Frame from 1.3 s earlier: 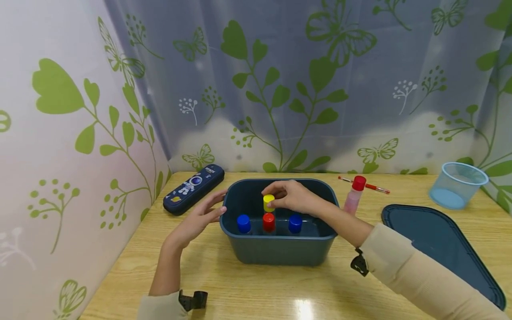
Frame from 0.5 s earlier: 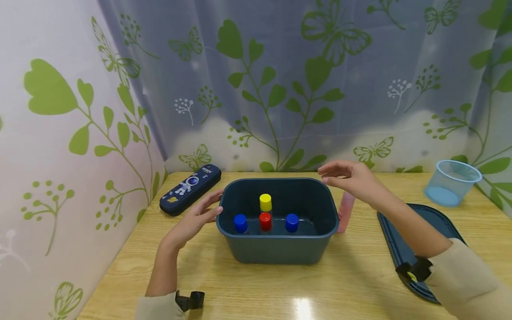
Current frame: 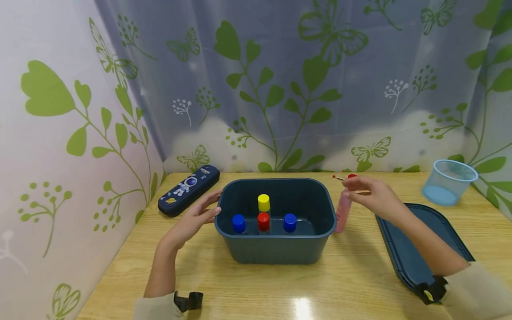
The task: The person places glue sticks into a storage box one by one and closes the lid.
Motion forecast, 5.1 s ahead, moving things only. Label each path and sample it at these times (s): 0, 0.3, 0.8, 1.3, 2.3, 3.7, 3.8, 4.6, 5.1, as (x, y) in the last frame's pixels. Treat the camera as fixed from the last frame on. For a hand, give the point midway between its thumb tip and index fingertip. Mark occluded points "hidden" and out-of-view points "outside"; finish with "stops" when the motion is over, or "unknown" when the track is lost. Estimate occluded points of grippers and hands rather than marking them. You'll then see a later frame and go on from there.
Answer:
pink glue stick: (343, 212) (343, 211) (342, 211) (345, 203) (335, 170) (289, 197) (288, 199) (286, 209) (286, 210)
right hand: (339, 187) (340, 193) (340, 194) (342, 182) (333, 148) (285, 181) (283, 183) (282, 195) (283, 198)

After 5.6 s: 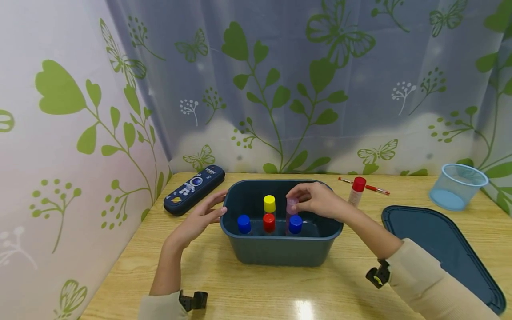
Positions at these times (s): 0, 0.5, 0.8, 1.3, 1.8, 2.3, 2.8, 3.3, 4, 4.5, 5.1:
clear glue stick with red cap: (357, 191) (357, 191) (357, 191) (357, 191) (356, 196) (355, 197) (360, 184) (359, 170) (334, 172) (319, 192) (313, 209)
right hand: (289, 201) (288, 199) (296, 188) (346, 167) (352, 179) (352, 178) (356, 165) (356, 150) (333, 151) (315, 171) (307, 189)

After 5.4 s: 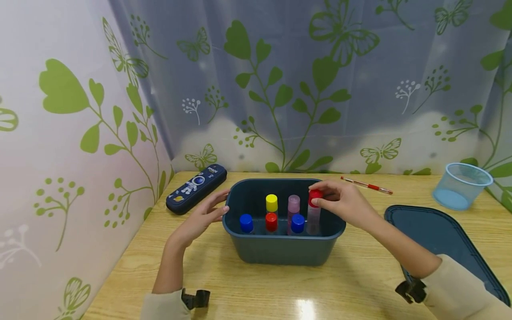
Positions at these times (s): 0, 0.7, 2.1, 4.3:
clear glue stick with red cap: (314, 212) (313, 218) (313, 222) (312, 223)
right hand: (309, 194) (307, 204) (310, 210) (464, 248)

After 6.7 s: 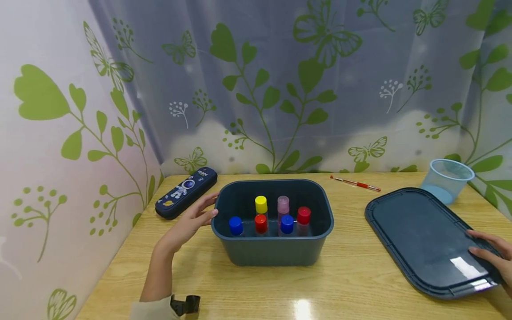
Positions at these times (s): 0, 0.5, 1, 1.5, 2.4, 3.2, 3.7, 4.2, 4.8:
dark blue storage box lid: (430, 240) (431, 235) (427, 228) (417, 212) (384, 191) (326, 186) (305, 191) (297, 189) (281, 181)
right hand: (454, 233) (459, 226) (459, 224) (451, 204) (417, 175) (354, 161) (334, 162) (331, 160) (331, 168)

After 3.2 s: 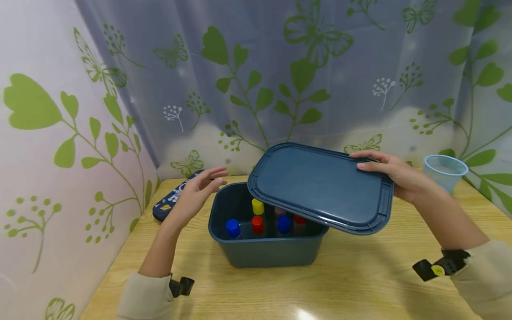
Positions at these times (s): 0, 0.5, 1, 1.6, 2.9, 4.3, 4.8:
dark blue storage box lid: (322, 186) (302, 191) (293, 190) (277, 182) (268, 164) (270, 201) (269, 207)
left hand: (226, 173) (242, 174) (233, 178) (222, 181) (211, 177) (224, 192) (224, 195)
right hand: (349, 161) (329, 162) (326, 160) (326, 168) (329, 166) (309, 187) (306, 196)

